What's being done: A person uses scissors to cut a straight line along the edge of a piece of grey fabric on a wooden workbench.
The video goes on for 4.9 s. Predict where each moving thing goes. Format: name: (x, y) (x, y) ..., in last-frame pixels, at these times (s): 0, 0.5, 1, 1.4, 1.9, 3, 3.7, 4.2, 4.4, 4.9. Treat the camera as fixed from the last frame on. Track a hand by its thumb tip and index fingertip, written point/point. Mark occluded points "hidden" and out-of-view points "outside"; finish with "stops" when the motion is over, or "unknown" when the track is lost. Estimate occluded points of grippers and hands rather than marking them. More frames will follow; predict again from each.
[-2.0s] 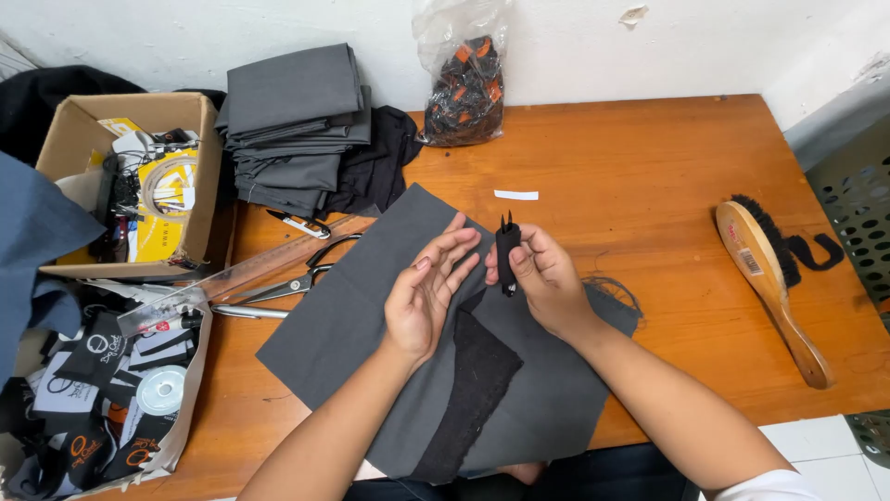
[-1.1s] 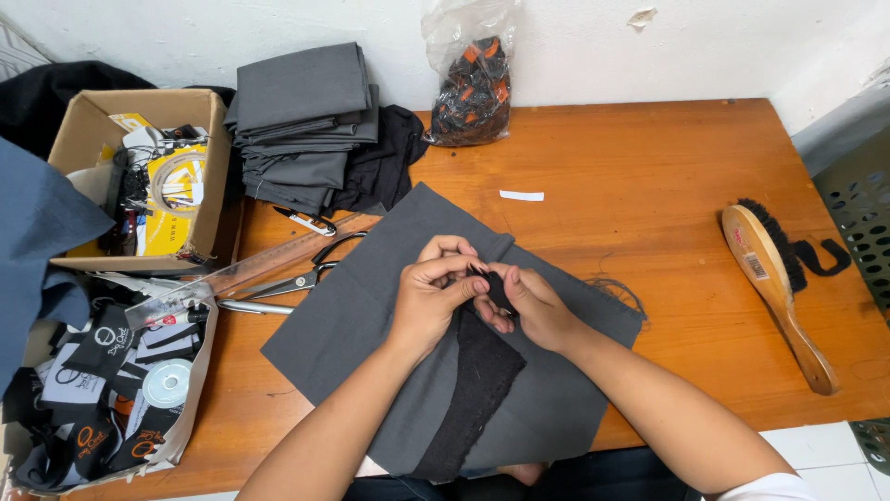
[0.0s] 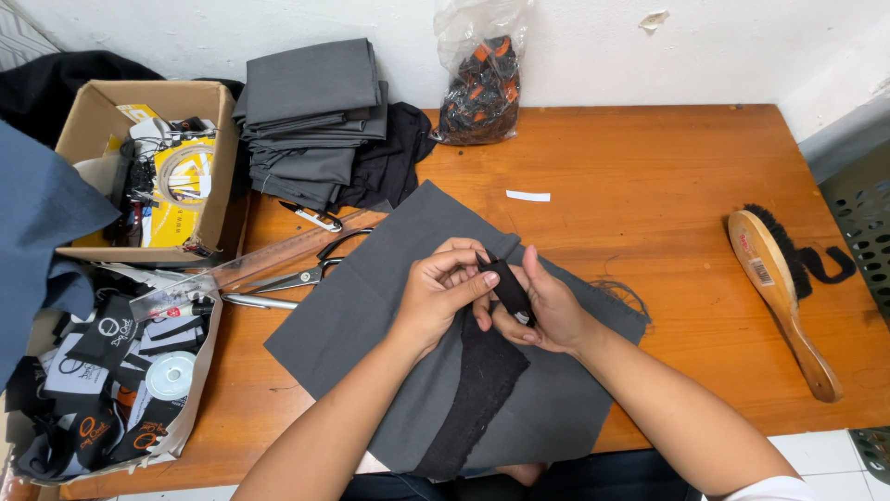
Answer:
black thread snips: (509, 289) (502, 281) (553, 232) (587, 358) outside outside outside outside outside outside
grey fabric square: (455, 334) (455, 334) (449, 337) (453, 347) (439, 372) (480, 437) (476, 445) (464, 490) (465, 473) (442, 449)
black fabric scrap: (481, 384) (481, 384) (481, 384) (481, 384) (439, 392) (405, 366) outside stops
left hand: (501, 280)/(497, 261) (495, 275)/(493, 256) (501, 290)/(490, 246) (507, 327)/(498, 256) (483, 382)/(503, 326) (467, 452)/(441, 421) outside outside outside outside
right hand: (531, 249)/(464, 277) (513, 243)/(484, 292) (566, 206)/(535, 239) (575, 356)/(586, 376) outside outside/(631, 499) (578, 477)/(565, 476) outside outside outside

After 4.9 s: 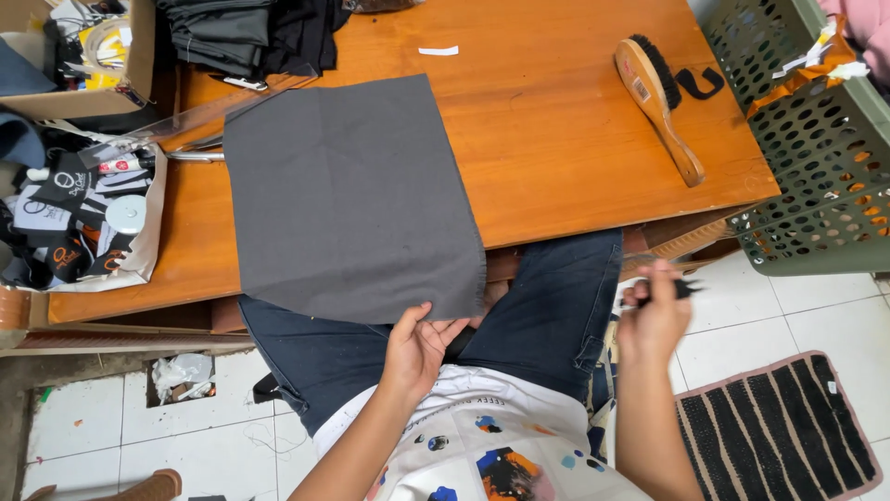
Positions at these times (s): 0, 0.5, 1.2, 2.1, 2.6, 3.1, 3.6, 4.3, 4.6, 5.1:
black thread snips: (670, 289) (534, 310) (516, 323) (521, 317) (498, 302) (520, 287) (526, 287) (530, 307) (522, 309) (510, 330)
left hand: (427, 303)/(443, 293) (469, 299)/(465, 292) (475, 308)/(464, 297) (473, 306)/(475, 304) (451, 304)/(475, 318) (344, 341)/(367, 319) outside/(35, 470) (451, 282)/(485, 267) (470, 276)/(488, 279) (469, 277)/(487, 284)
right hand: (661, 262)/(663, 269) (509, 302)/(503, 297) (488, 321)/(489, 320) (500, 305)/(497, 302) (468, 294)/(476, 300) (496, 275)/(503, 277) (504, 272)/(523, 276) (503, 294)/(506, 299) (502, 293)/(494, 294) (480, 328)/(481, 328)

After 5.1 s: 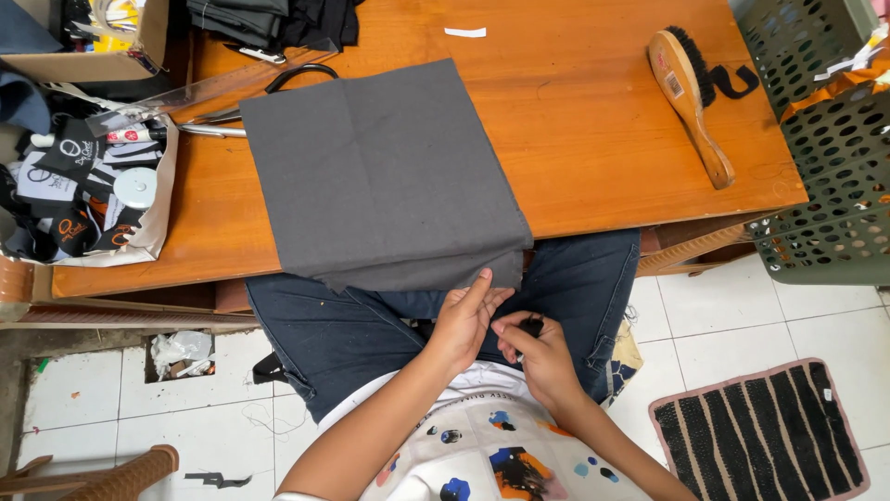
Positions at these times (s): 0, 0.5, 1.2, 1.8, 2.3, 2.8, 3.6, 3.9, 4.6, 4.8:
black thread snips: (528, 330) (551, 303) (556, 283) (577, 296) (564, 302) (559, 280) (526, 328) (529, 322) stops
grey fabric square: (384, 178) (388, 191) (404, 194) (414, 199) (428, 205) (441, 167) (408, 142) stops
left hand: (489, 273)/(506, 281) (491, 285)/(499, 304) (71, 465)/(92, 411) (396, 275)/(469, 238) (431, 243)/(422, 209) (441, 156)/(435, 114) (476, 250)/(475, 268) (486, 260)/(495, 272) (489, 266)/(493, 265) (484, 258)/(484, 260)
right hand: (497, 326)/(498, 326) (536, 293)/(530, 283) (530, 271)/(533, 266) (551, 285)/(548, 280) (543, 289)/(542, 284) (531, 268)/(531, 263) (507, 337)/(516, 321) (512, 323)/(505, 310) (549, 300)/(511, 321) (547, 299)/(513, 319)

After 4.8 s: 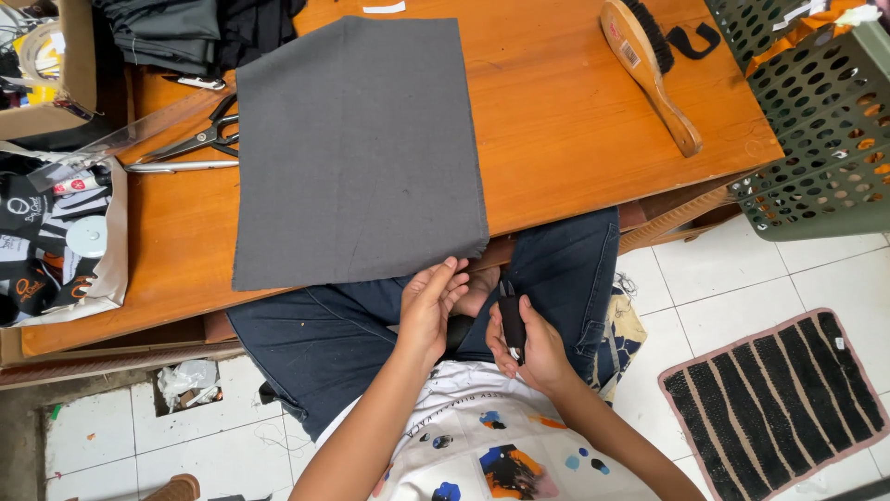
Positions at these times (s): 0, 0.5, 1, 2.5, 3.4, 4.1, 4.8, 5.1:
black thread snips: (512, 321) (509, 316) (505, 309) (496, 306) stops
left hand: (453, 262)/(457, 263) (464, 255)/(464, 261) (488, 258)/(483, 272) (490, 262)/(490, 294) (490, 264)/(490, 295) (491, 265)/(492, 304) stops

